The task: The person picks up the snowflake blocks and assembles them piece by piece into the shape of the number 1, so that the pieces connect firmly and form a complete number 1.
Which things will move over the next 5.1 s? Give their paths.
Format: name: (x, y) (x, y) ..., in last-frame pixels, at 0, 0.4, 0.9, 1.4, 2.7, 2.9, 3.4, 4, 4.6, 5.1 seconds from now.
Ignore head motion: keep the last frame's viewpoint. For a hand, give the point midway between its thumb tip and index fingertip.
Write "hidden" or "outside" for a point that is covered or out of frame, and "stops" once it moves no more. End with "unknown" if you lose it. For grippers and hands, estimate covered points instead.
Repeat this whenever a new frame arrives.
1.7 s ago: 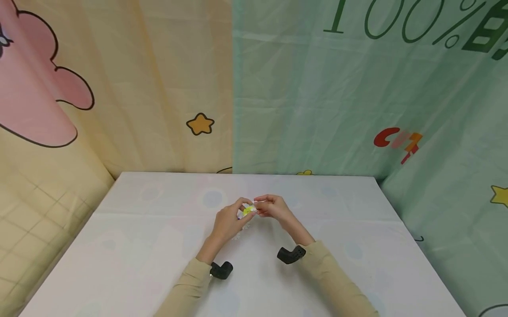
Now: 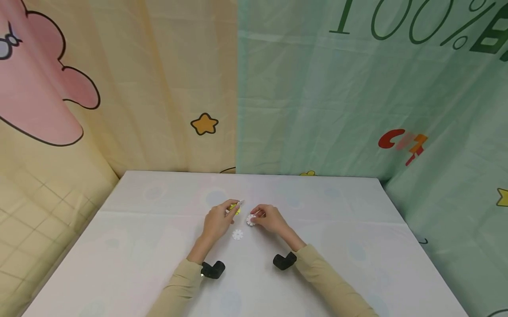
white snowflake block: (250, 219) (257, 206) (255, 200) (254, 203) (250, 202) (247, 201) hidden hidden hidden hidden
white snowflake block: (237, 234) (237, 234) (237, 234) (237, 234) (237, 234) (237, 234) (237, 234) (237, 234) (250, 212) (257, 198)
left hand: (238, 206) (241, 209) (244, 211) (247, 211) (245, 207) (242, 205) (235, 204) (234, 203) (239, 206) (245, 211)
right hand: (249, 219) (254, 205) (252, 198) (252, 200) (255, 198) (253, 202) (242, 217) (234, 236) (248, 212) (255, 196)

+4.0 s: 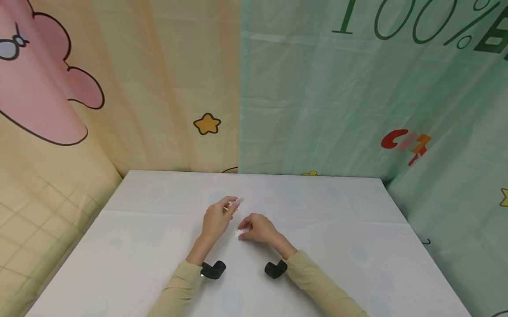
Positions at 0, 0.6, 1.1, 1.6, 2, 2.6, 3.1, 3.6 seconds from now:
chain of connected snowflake blocks: (232, 205) (236, 207) (240, 211) (243, 211) (245, 211) (249, 211) (262, 217) (262, 221)
white snowflake block: (240, 233) (253, 212) (259, 198) (258, 200) (258, 203) (261, 200) (270, 186) (263, 192)
left hand: (237, 202) (241, 205) (247, 210) (249, 210) (252, 212) (257, 208) (258, 214) (258, 221)
right hand: (237, 235) (251, 211) (258, 196) (257, 197) (257, 200) (259, 195) (267, 181) (262, 187)

